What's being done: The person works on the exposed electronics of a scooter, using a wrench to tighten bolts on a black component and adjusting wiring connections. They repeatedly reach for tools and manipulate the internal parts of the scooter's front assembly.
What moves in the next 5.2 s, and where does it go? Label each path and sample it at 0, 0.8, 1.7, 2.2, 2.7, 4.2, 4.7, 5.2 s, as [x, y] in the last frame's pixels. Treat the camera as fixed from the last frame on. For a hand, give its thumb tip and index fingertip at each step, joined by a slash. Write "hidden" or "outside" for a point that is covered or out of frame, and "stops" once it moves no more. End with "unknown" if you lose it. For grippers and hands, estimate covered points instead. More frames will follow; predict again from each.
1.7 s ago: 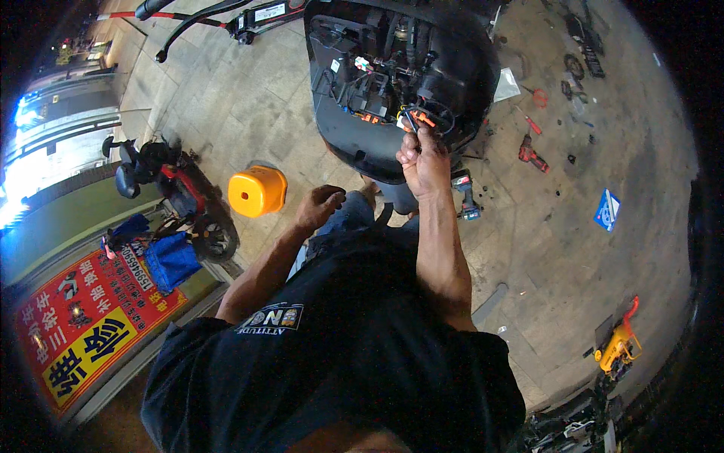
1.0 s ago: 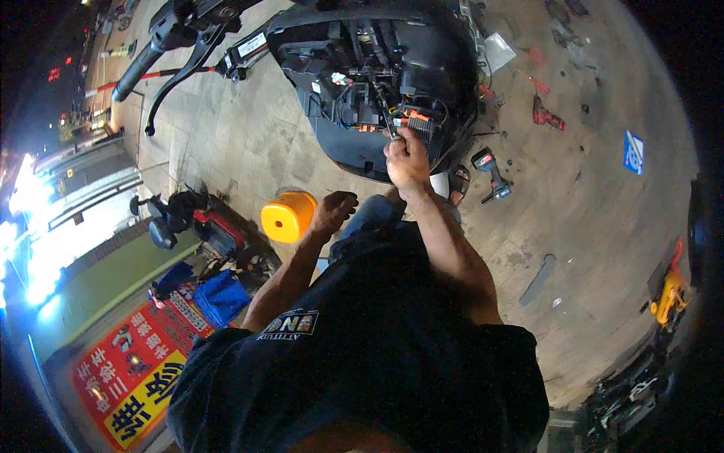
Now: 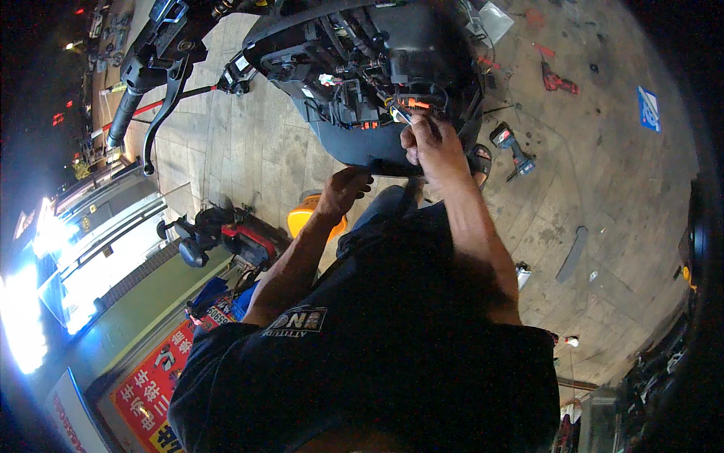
slim metal socket wrench: [405, 117] [405, 112] [398, 110] [399, 111] [395, 111] [399, 108] [412, 111] [413, 91]
left hand: [363, 180]/[368, 172] [358, 97]/[343, 66] [365, 74]/[344, 67] [369, 70]/[346, 64] [368, 70]/[346, 61] [346, 88]/[340, 77] [392, 148]/[395, 153] [399, 174]/[409, 176]
right hand: [411, 114]/[402, 120] [407, 112]/[411, 115] [400, 111]/[400, 118] [401, 112]/[406, 108] [403, 110]/[405, 106] [407, 112]/[410, 112] [413, 109]/[408, 121] [415, 93]/[413, 105]

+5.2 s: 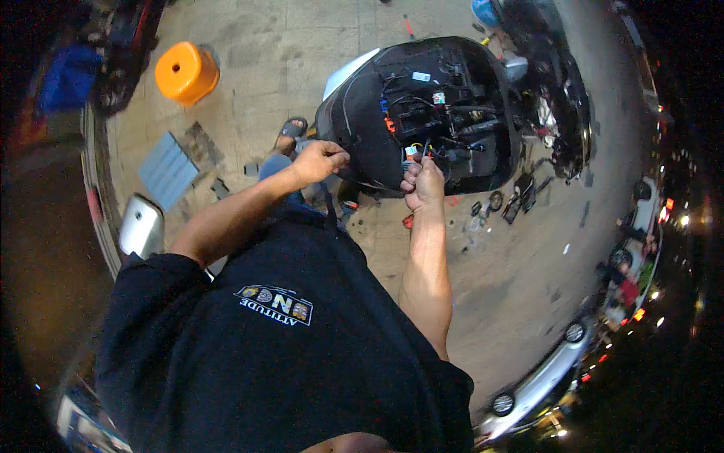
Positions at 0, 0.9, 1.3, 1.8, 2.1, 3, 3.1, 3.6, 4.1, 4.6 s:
slim metal socket wrench: [425, 154] [409, 179] [419, 168] [425, 170] [422, 173] [423, 152] [425, 149] [428, 150] [424, 148] [416, 143]
left hand: [346, 157]/[344, 165] [323, 166]/[326, 171] [328, 171]/[334, 177] [337, 167]/[340, 171] [337, 164]/[341, 167] [318, 180]/[320, 188] [317, 180]/[318, 188] [316, 183]/[317, 191] [310, 185]/[312, 191] [322, 172]/[323, 179]
right hand: [425, 156]/[413, 155] [406, 192]/[397, 192] [419, 179]/[409, 177] [421, 184]/[413, 183] [422, 182]/[412, 184] [421, 153]/[412, 153] [424, 151]/[414, 152] [428, 152]/[416, 149] [428, 148]/[413, 151] [417, 147]/[402, 145]

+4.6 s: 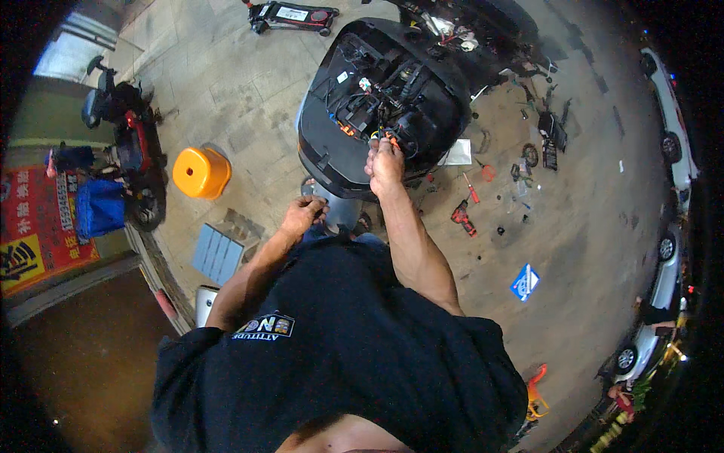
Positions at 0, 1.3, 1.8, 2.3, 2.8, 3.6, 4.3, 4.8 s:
slim metal socket wrench: [381, 134] [342, 149] [366, 142] [367, 129] [369, 129] [359, 132] [367, 133] [378, 130]
left hand: [320, 200]/[325, 205] [349, 154]/[348, 171] [368, 136]/[372, 147] [366, 121]/[371, 130] [370, 122]/[374, 134] [354, 123]/[357, 132] [362, 124]/[364, 133] [368, 124]/[373, 132]
right hand: [384, 136]/[371, 143] [343, 176]/[331, 178] [368, 150]/[356, 147] [365, 131]/[363, 128] [367, 135]/[369, 130] [347, 133]/[348, 136] [367, 135]/[361, 136] [380, 135]/[374, 140]

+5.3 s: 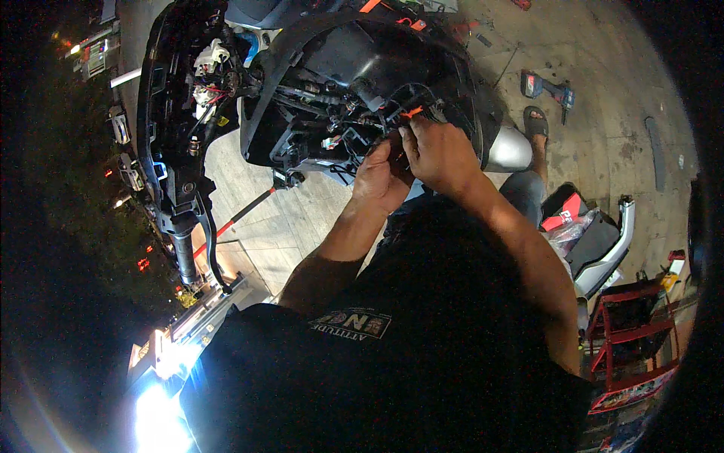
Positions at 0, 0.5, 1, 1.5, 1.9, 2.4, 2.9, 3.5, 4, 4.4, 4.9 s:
slim metal socket wrench: [398, 129] [415, 127] [413, 121] [406, 128] [400, 127] [394, 129] [394, 132] [384, 133] [384, 137] [391, 133] [400, 131]
left hand: [387, 135]/[403, 124] [337, 120]/[322, 104] [353, 117]/[333, 90] [356, 108]/[335, 90] [361, 95]/[338, 88] [358, 93]/[334, 93] [362, 91]/[331, 86] [360, 93]/[333, 89] [360, 95]/[334, 98] [352, 99]/[333, 100] [351, 113]/[340, 98]
right hand: [404, 132]/[411, 131] [429, 131]/[422, 116] [441, 105]/[430, 102] [436, 109]/[427, 103] [460, 99]/[436, 113] [441, 103]/[425, 93] [448, 90]/[423, 103] [440, 106]/[415, 112] [433, 109]/[412, 122] [409, 114]/[404, 111] [407, 132]/[411, 128]

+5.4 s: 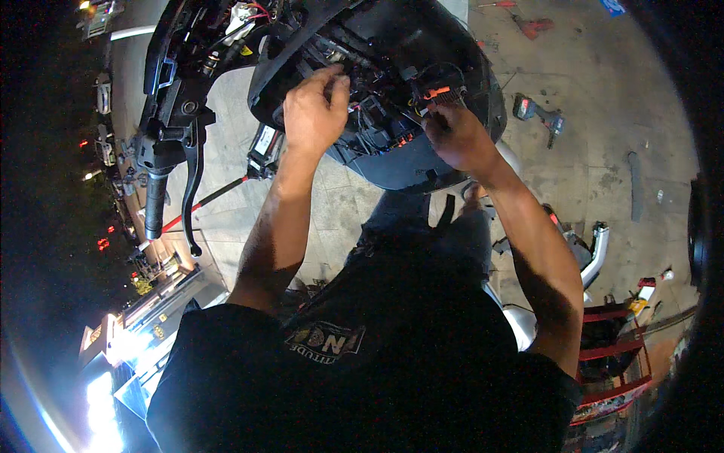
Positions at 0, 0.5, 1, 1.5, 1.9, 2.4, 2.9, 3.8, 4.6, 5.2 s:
left hand: [341, 79]/[338, 72] [351, 111]/[336, 91] [353, 110]/[337, 90] [354, 108]/[336, 89] [353, 108]/[337, 92] [351, 107]/[334, 88] [351, 97]/[335, 81] [355, 98]/[336, 75] stops
right hand: [429, 122]/[427, 114] [428, 120]/[426, 113] [428, 114]/[423, 112] [426, 121]/[421, 122] [421, 126]/[418, 135] [422, 119]/[417, 133] [420, 122]/[414, 133] [426, 108]/[416, 108] [425, 128]/[416, 135] [429, 101]/[422, 111]

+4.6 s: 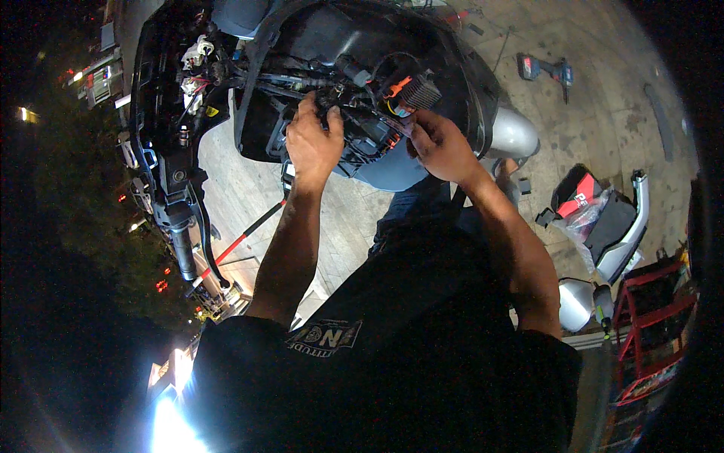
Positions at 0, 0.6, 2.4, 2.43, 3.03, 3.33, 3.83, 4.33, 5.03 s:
slim metal socket wrench: [396, 127] [390, 111] [390, 106] [390, 105] [388, 101] [387, 98] [384, 98] [387, 99] [392, 94]
left hand: [334, 109]/[314, 94] [334, 108]/[314, 93] [338, 105]/[316, 96] [338, 105]/[316, 96] [336, 97]/[320, 98] [333, 98]/[318, 98] [335, 99]/[318, 101] [336, 99]/[320, 99] [335, 102]/[324, 105]
right hand: [408, 122]/[403, 131] [399, 94]/[399, 106] [414, 76]/[414, 75] [415, 75]/[416, 71] [451, 48]/[421, 57] [441, 38]/[412, 55] [433, 43]/[418, 58] [424, 33]/[412, 46] [426, 31]/[411, 50]

